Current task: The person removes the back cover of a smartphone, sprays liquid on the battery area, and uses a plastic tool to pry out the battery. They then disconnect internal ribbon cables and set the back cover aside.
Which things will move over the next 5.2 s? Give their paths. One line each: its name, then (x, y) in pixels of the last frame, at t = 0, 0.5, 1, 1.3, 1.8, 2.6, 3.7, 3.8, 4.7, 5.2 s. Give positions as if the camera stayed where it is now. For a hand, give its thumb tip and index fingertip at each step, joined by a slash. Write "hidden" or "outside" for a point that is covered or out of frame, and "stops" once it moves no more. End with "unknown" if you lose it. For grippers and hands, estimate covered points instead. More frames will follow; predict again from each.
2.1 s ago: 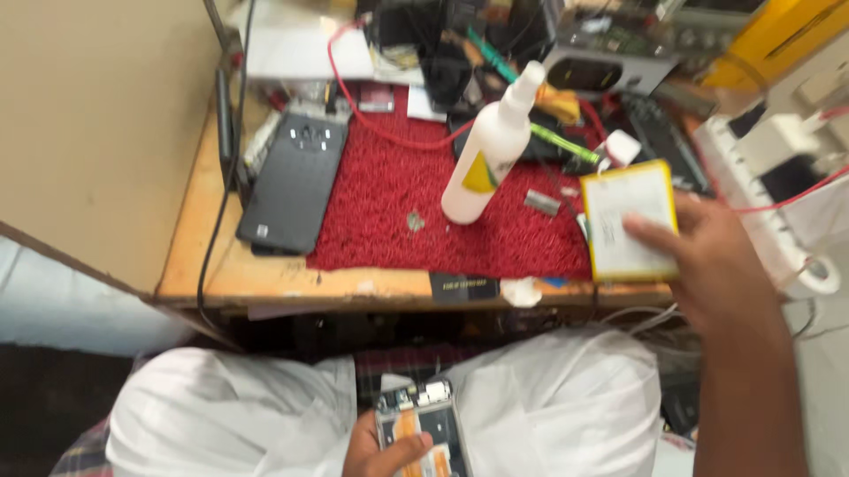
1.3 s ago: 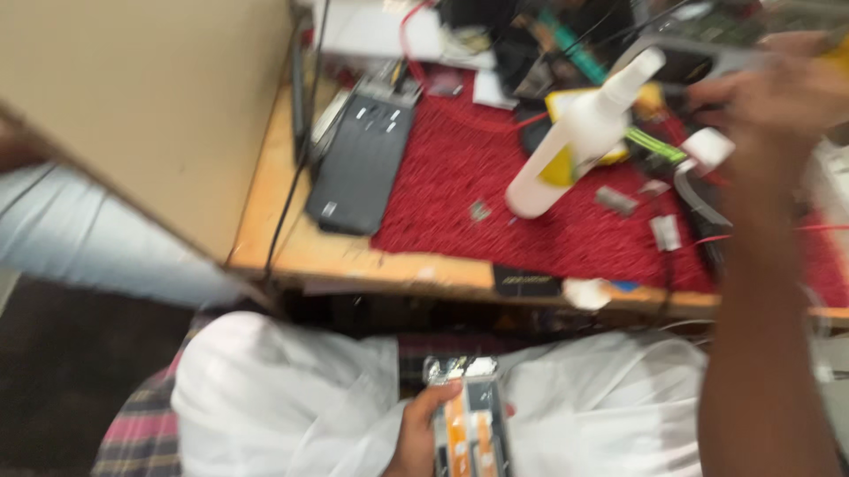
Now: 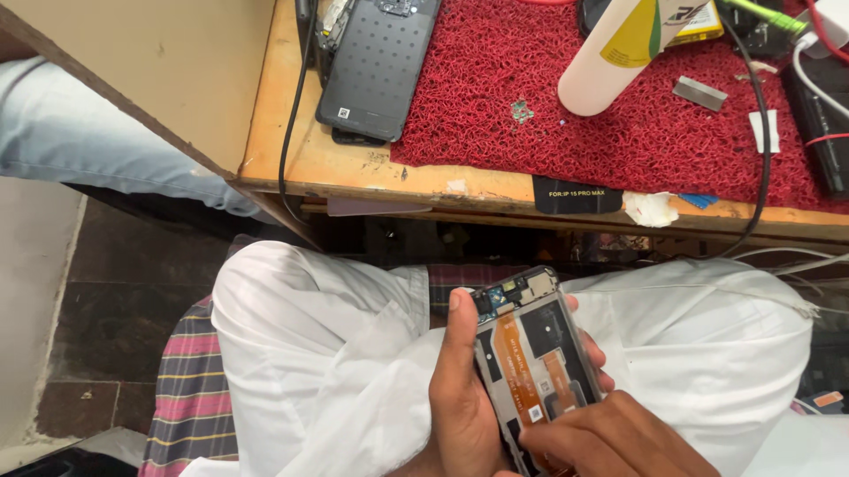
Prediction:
opened smartphone with orange ribbon cables: (537, 378) (535, 383) (536, 383) (535, 372) (540, 371) (541, 379) (543, 390) (545, 387) (634, 351) (677, 349)
left hand: (448, 295)/(570, 304) (442, 284)/(574, 300) (452, 313)/(560, 306) (462, 315)/(557, 305) (468, 307)/(566, 306) (451, 280)/(566, 294) (463, 288)/(575, 306) (463, 291)/(572, 305) (617, 354)/(619, 346) (632, 344)/(632, 343)
right hand: (554, 476)/(549, 443) (691, 446)/(686, 403) (567, 368)/(586, 344) (565, 323)/(573, 315) (569, 321)/(579, 321) outside/(569, 450) (595, 437)/(605, 400) (593, 403)/(610, 373) (697, 359)/(708, 343) (717, 346)/(631, 366)

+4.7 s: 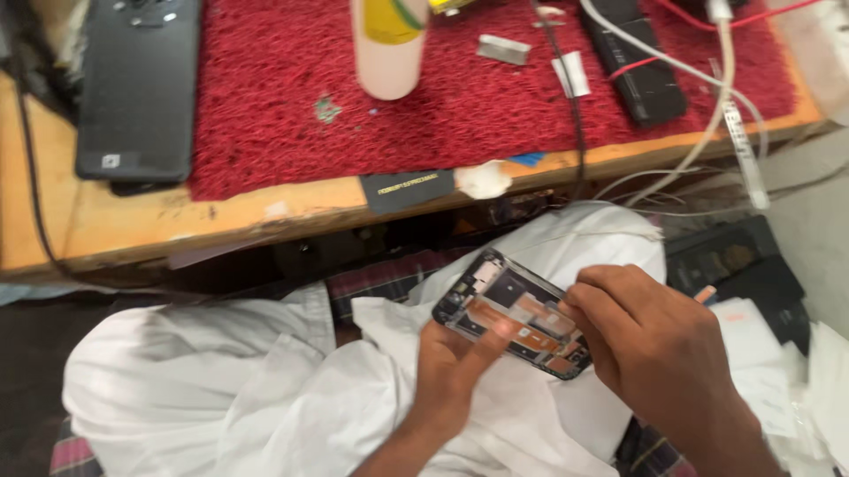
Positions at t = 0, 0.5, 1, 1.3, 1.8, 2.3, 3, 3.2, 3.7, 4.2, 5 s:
opened smartphone with orange ribbon cables: (520, 315) (558, 301) (571, 303) (591, 296) (644, 263) (641, 266) (642, 260) (631, 269) (628, 267) (620, 269) (612, 258)
left hand: (507, 323)/(512, 312) (520, 308)/(521, 306) (523, 319)/(514, 265) (530, 306)/(537, 268) (583, 274)/(602, 261) (579, 274)/(592, 266) (585, 260)/(592, 255) (584, 256)/(589, 251) (576, 244)/(580, 237) (564, 250)/(569, 237) (554, 256)/(573, 219)
right hand: (571, 309)/(576, 292) (588, 290)/(521, 330) (568, 291)/(539, 305) (570, 289)/(545, 302) (638, 263)/(613, 279) (630, 268)/(605, 283) (656, 245)/(605, 281) (658, 241)/(621, 277) (648, 236)/(654, 231) (634, 235)/(641, 234) (628, 249)/(622, 225)

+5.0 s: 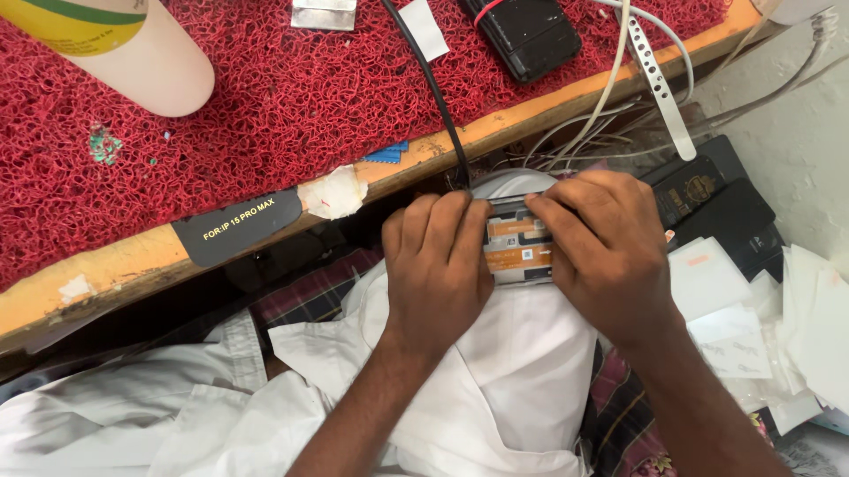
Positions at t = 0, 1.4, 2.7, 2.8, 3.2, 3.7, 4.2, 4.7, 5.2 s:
opened smartphone with orange ribbon cables: (533, 238) (534, 232) (551, 253) (550, 253) (545, 243) (545, 245) (546, 246) (539, 232) (546, 268)
left hand: (473, 245)/(482, 201) (498, 228)/(498, 190) (554, 267)/(550, 241) (554, 265)/(550, 237) (547, 254)/(545, 219) (563, 259)/(549, 234) (558, 259)/(538, 236) (532, 253)/(533, 220) (514, 255)/(515, 245)
right hand: (552, 222)/(536, 200) (554, 201)/(545, 196) (594, 238)/(568, 278) (593, 234)/(571, 272) (586, 220)/(565, 245) (586, 230)/(576, 260) (585, 241)/(572, 265) (587, 234)/(564, 260) (612, 257)/(628, 235)

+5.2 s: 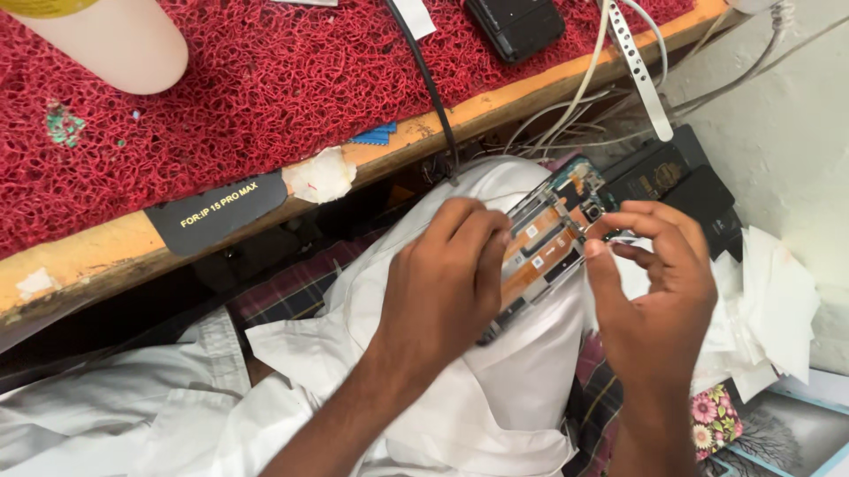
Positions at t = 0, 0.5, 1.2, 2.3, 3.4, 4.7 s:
opened smartphone with orange ribbon cables: (533, 252) (529, 262) (447, 291) (422, 402) (413, 409) (419, 423)
left hand: (502, 240)/(502, 230) (496, 262)/(493, 223) (343, 267)/(464, 214) (380, 392)/(434, 351) (379, 396)/(435, 366) (391, 405)/(441, 396)
right hand: (595, 239)/(610, 217) (563, 244)/(564, 225) (524, 340)/(538, 298) outside outside outside

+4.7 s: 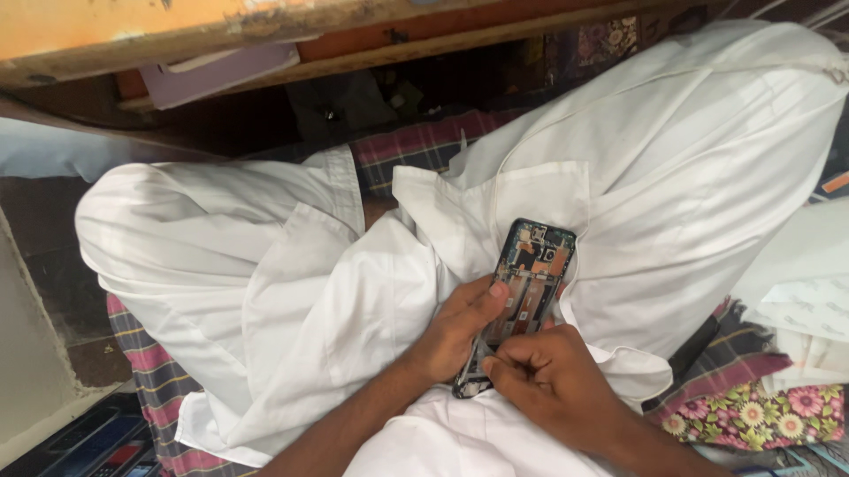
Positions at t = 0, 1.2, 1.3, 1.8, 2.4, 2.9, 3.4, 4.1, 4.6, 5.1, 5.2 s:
opened smartphone with orange ribbon cables: (517, 309) (513, 315) (514, 315) (520, 313) (519, 312) (517, 317) (468, 299) (492, 307) (504, 321) (510, 326) (511, 328)
left hand: (499, 282)/(543, 293) (496, 290)/(536, 285) (496, 291)/(536, 285) (481, 278)/(544, 298) (530, 282)/(549, 281) (520, 286)/(543, 295) (461, 264)/(520, 281) (486, 251)/(522, 278) (502, 261)/(532, 292) (511, 271)/(540, 295) (510, 271)/(542, 295)
right hand: (487, 366)/(521, 387) (487, 360)/(516, 379) (487, 361)/(517, 379) (478, 385)/(522, 377) (488, 349)/(495, 358) (499, 353)/(520, 376) (539, 351)/(565, 370) (461, 366)/(496, 384) (480, 365)/(521, 383) (489, 374)/(530, 394) (489, 375)/(530, 395)

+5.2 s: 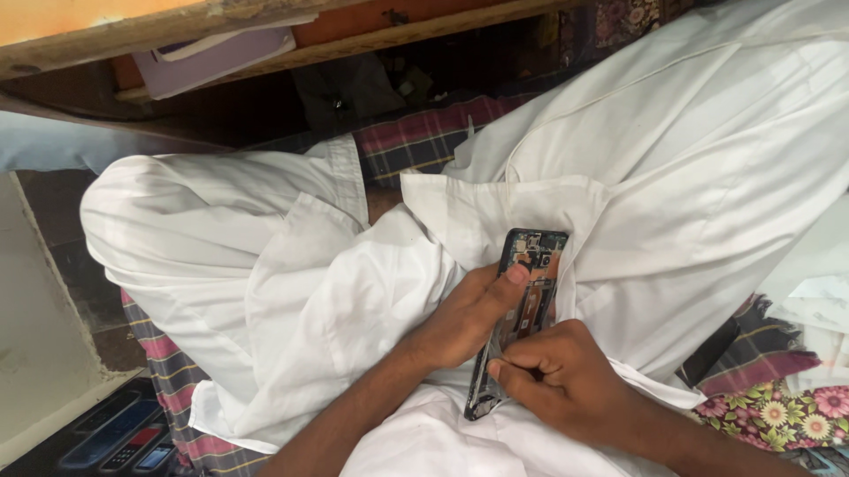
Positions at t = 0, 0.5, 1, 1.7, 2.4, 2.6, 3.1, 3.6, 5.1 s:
opened smartphone with orange ribbon cables: (517, 322) (517, 313) (515, 313) (518, 315) (517, 314) (491, 301) (509, 309) (508, 309) (509, 316)
left hand: (517, 264)/(551, 288) (486, 256)/(537, 282) (529, 251)/(549, 276) (524, 257)/(527, 305) (523, 261)/(548, 289) (494, 239)/(542, 270) (509, 245)/(533, 288) (511, 248)/(521, 291) (491, 263)/(510, 295)
right hand: (495, 370)/(537, 391) (489, 368)/(516, 369) (501, 343)/(516, 363) (502, 340)/(529, 365) (494, 346)/(529, 373) (508, 341)/(547, 367) (479, 363)/(499, 371) (490, 356)/(521, 355) (480, 349)/(514, 356)

